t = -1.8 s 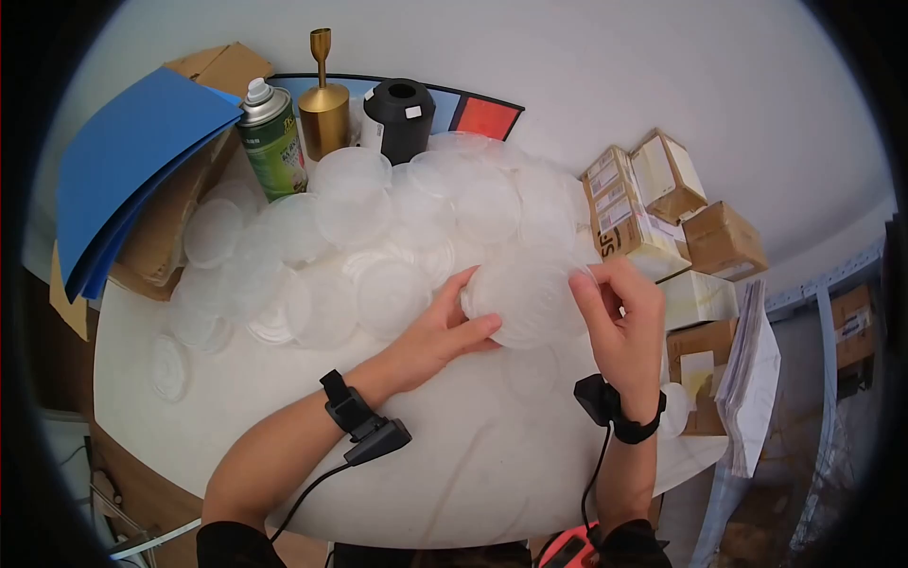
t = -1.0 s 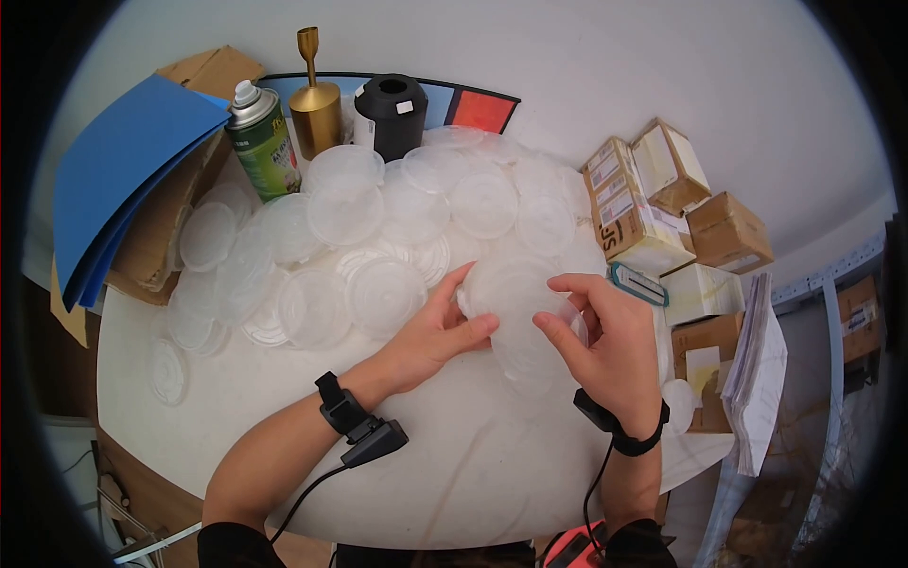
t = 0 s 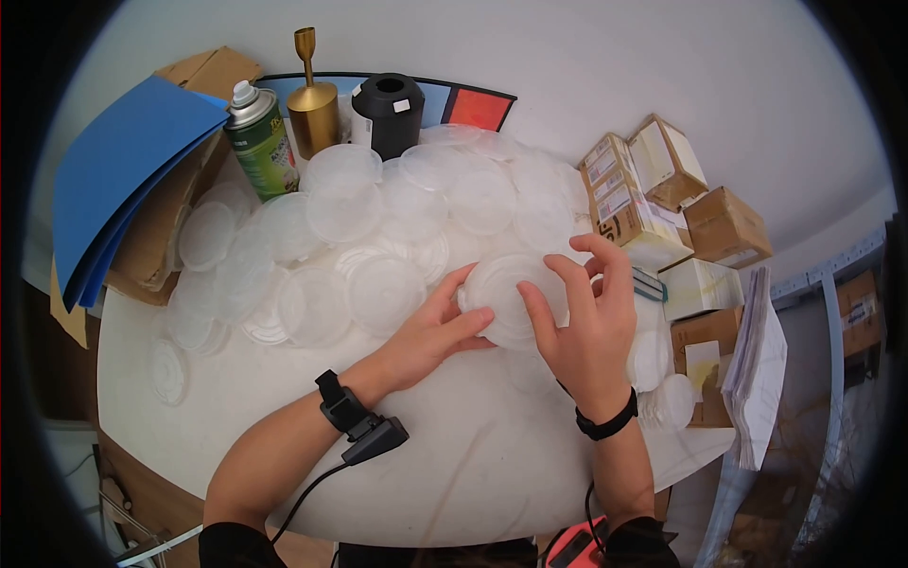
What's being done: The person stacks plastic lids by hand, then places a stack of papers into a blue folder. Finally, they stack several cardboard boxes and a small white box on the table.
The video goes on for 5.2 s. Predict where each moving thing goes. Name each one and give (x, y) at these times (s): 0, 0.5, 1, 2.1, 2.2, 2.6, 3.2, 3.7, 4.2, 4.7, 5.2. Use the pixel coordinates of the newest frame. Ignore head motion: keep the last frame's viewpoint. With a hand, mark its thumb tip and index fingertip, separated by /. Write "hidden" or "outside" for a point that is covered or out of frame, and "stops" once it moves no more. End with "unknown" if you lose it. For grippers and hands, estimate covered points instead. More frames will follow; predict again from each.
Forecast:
stack of translucent plastic lids: (511, 300) (512, 294) (502, 281) (506, 292) (506, 293) (508, 292) (508, 302) (495, 288) stops
translucent plastic lid: (512, 300) (512, 292) (502, 279) hidden hidden hidden hidden hidden hidden hidden hidden
translucent plastic lid: (532, 366) (532, 366) (542, 390) (522, 304) (511, 295) (504, 291) (507, 300) (495, 286) (502, 287) hidden hidden
translucent plastic lid: hidden hidden hidden hidden hidden hidden hidden (585, 262) (602, 254) (528, 309) (525, 341)
left hand: (488, 308)/(481, 269) (482, 299)/(488, 267) (474, 289)/(482, 261) (466, 280)/(487, 262) (461, 277)/(488, 261) (470, 287)/(487, 265) (493, 311)/(495, 275) (479, 296)/(494, 269) (482, 297)/(489, 260) (474, 292)/(487, 260) (494, 325)/(477, 263)
right hand: (539, 276)/(557, 254) (553, 345)/(548, 327) (572, 376)/(569, 355) (526, 289)/(530, 236) (515, 280)/(513, 230) (513, 283)/(511, 239) (520, 277)/(531, 248) (580, 289)/(584, 278) (618, 292)/(623, 289) (570, 286)/(568, 289) (539, 292)/(565, 288)

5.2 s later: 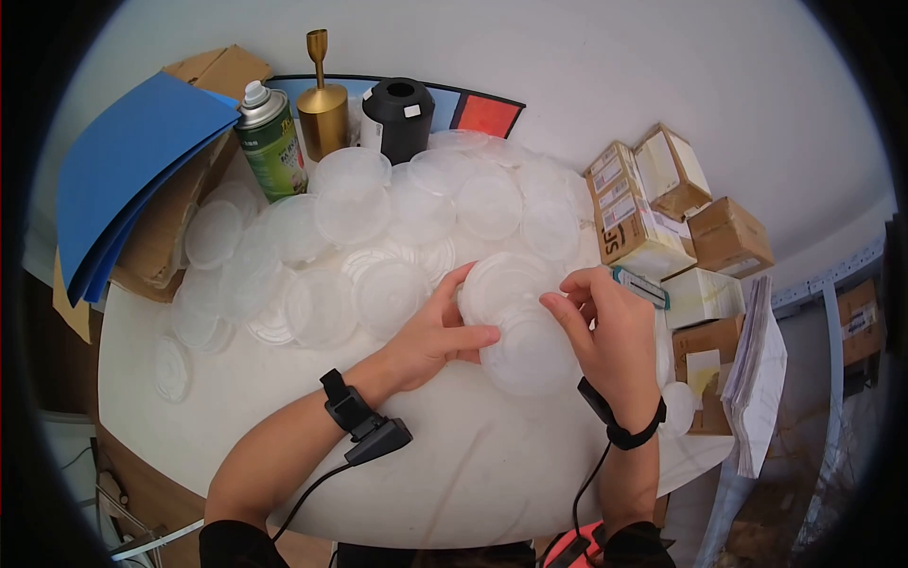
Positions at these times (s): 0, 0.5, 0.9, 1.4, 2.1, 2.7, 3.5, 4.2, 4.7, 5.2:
stack of translucent plastic lids: (506, 295) (499, 290) (521, 295) (527, 304) (527, 308) (519, 323) (484, 452) (495, 282) (505, 296) (506, 294)
translucent plastic lid: (531, 346) (543, 296) (527, 312) (532, 320) (535, 310) (519, 324) (484, 455) (495, 281) hidden hidden
translucent plastic lid: (393, 295) (393, 295) (393, 295) (393, 295) (393, 295) (393, 295) (393, 302) (571, 271) (524, 293) (522, 290)
left hand: (501, 330)/(483, 268) (484, 305)/(481, 260) (477, 288)/(492, 268) (483, 300)/(499, 278) (492, 304)/(502, 278) (499, 327)/(501, 288) (466, 432)/(518, 425) (470, 280)/(490, 262) stops
right hand: (545, 298)/(571, 295) (568, 311)/(588, 276) (570, 299)/(559, 270) (566, 289)/(553, 271) (569, 284)/(559, 260) (539, 291)/(535, 273) (419, 296)/(422, 256) (611, 268)/(602, 247) (554, 279)/(555, 242) (554, 272)/(544, 244)

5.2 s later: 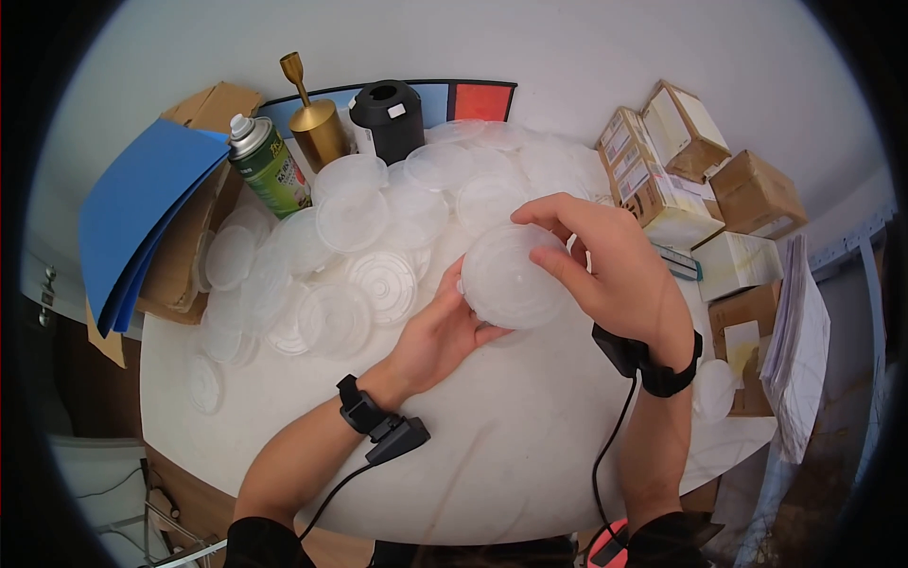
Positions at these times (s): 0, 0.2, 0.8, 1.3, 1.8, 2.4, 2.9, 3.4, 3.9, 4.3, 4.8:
stack of translucent plastic lids: (511, 281) (513, 280) (516, 271) (510, 270) (505, 275) (495, 266) (499, 268) (489, 264) (484, 260) (485, 264) (500, 285)
translucent plastic lid: (516, 275) (519, 273) (518, 270) (510, 269) (506, 273) (541, 222) hidden hidden hidden hidden hidden
translucent plastic lid: hidden hidden hidden hidden hidden (515, 248) (490, 272) (498, 258) (491, 254) (490, 261) hidden
left hand: (462, 276)/(490, 249) (464, 277)/(490, 249) (474, 290)/(488, 248) (475, 293)/(494, 249) (471, 294)/(490, 252) (470, 299)/(478, 241) (480, 302)/(479, 245) (456, 292)/(468, 234) (442, 278)/(444, 225) (462, 280)/(446, 229) (489, 315)/(470, 242)
right hand: (545, 253)/(530, 224) (547, 246)/(532, 215) (536, 229)/(535, 215) (524, 232)/(533, 218) (531, 232)/(555, 225) (589, 177)/(594, 179) (564, 223)/(566, 193) (530, 259)/(545, 255) (523, 265)/(538, 242) (518, 272)/(538, 240) (479, 214)/(516, 203)

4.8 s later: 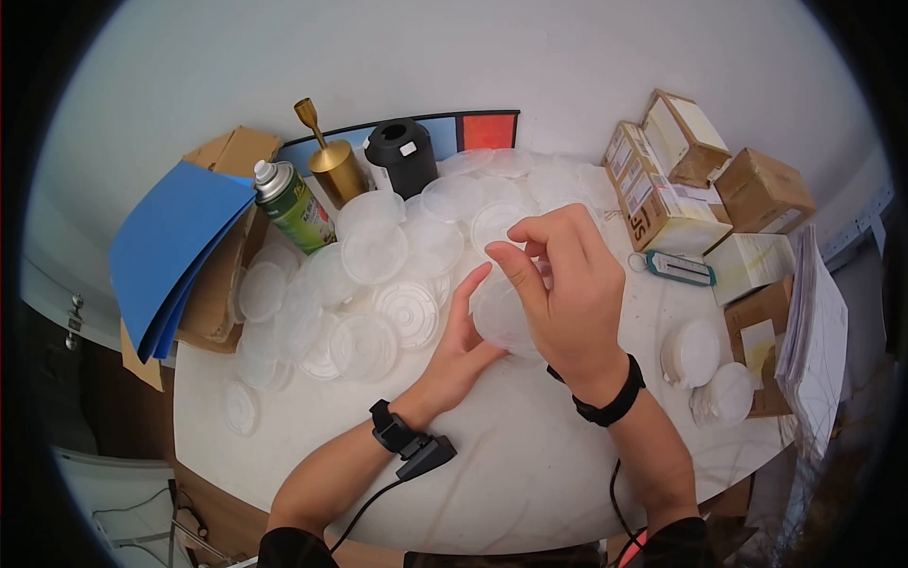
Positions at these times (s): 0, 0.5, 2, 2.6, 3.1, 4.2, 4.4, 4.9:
stack of translucent plastic lids: (516, 308) (515, 302) (595, 427) (489, 350) (484, 333) (477, 328) (472, 329) (459, 332)
translucent plastic lid: hidden hidden (562, 298) (562, 298) (531, 286) (504, 325) (495, 327) (469, 332)
left hand: (506, 337)/(486, 270) (491, 317)/(484, 263) (570, 458)/(571, 373) (470, 356)/(479, 320) (475, 349)/(464, 303) (437, 335)/(462, 295) unknown
right hand: (487, 249)/(520, 236) (496, 264)/(526, 253) (616, 455)/(621, 351) (573, 320)/(596, 278) (547, 311)/(557, 267) (525, 313)/(530, 284) (517, 319)/(519, 287) (520, 310)/(524, 286)

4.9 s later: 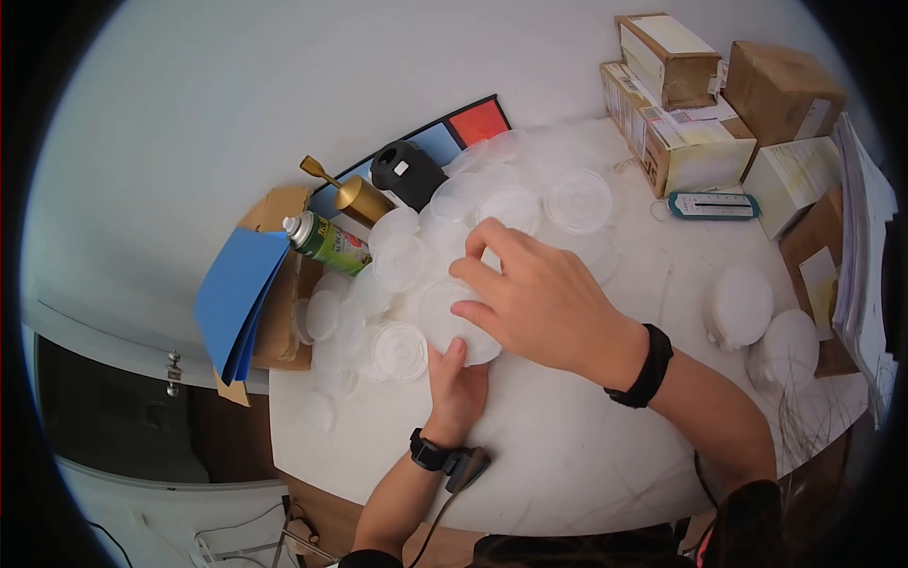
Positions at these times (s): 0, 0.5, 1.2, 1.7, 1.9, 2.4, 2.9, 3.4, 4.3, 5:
stack of translucent plastic lids: (463, 321) (454, 312) (449, 313) (472, 321) (478, 317) (482, 314) (487, 323) (487, 326) (472, 321) (470, 311)
translucent plastic lid: (461, 319) (444, 312) (445, 313) hidden hidden hidden hidden hidden hidden hidden
translucent plastic lid: hidden (543, 301) (527, 287) (448, 317) (436, 321) (454, 321) (454, 332) (487, 326) (471, 320) hidden
translucent plastic lid: (577, 200) (577, 200) (577, 200) (577, 200) (577, 200) (577, 200) (577, 200) (574, 207) (568, 219) (487, 305)
left hand: (454, 337)/(458, 296) (430, 328)/(455, 294) (441, 330)/(435, 292) (436, 334)/(463, 296) (437, 331)/(466, 297) (426, 327)/(455, 284) (431, 333)/(457, 287) (473, 346)/(456, 291) (451, 337)/(456, 297) (427, 331)/(445, 286)
right hand: (477, 294)/(475, 271) (539, 312)/(553, 284) (554, 298)/(564, 275) (471, 312)/(463, 284) (488, 306)/(474, 291) (478, 312)/(462, 292) (468, 324)/(445, 302) (454, 315)/(429, 268) (582, 208)/(582, 165) (499, 300)/(477, 272)

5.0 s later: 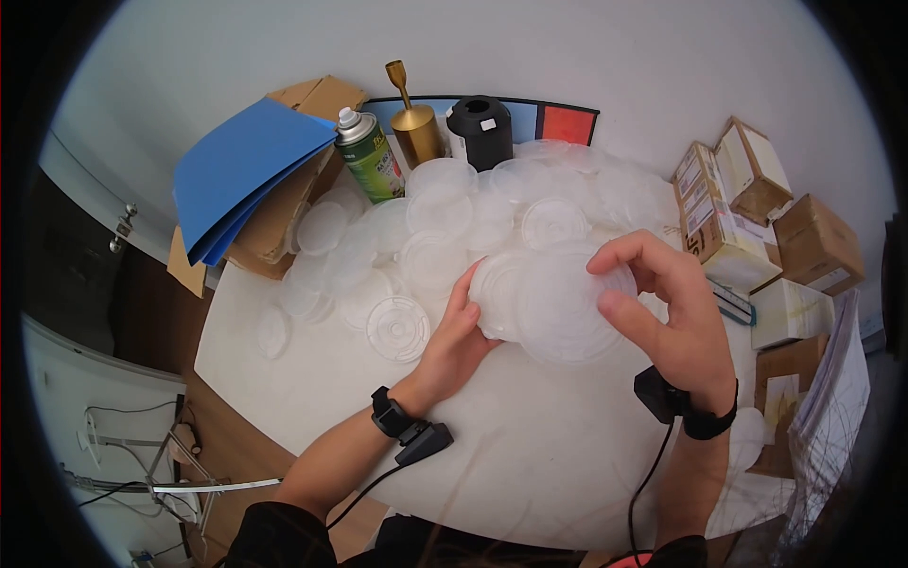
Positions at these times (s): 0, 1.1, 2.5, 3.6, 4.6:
stack of translucent plastic lids: (516, 295) (533, 325) (511, 306) (496, 281) (496, 294)
translucent plastic lid: (575, 302) (531, 324) (511, 304) hidden hidden
translucent plastic lid: hidden hidden (599, 298) (487, 274) (492, 292)
left hand: (475, 299)/(491, 258) (494, 319)/(510, 276) (489, 316)/(493, 269) (458, 296)/(470, 253) (480, 308)/(472, 256)
right hand: (608, 305)/(596, 270) (523, 313)/(512, 296) (614, 279)/(621, 259) (514, 329)/(510, 324) (494, 331)/(492, 318)

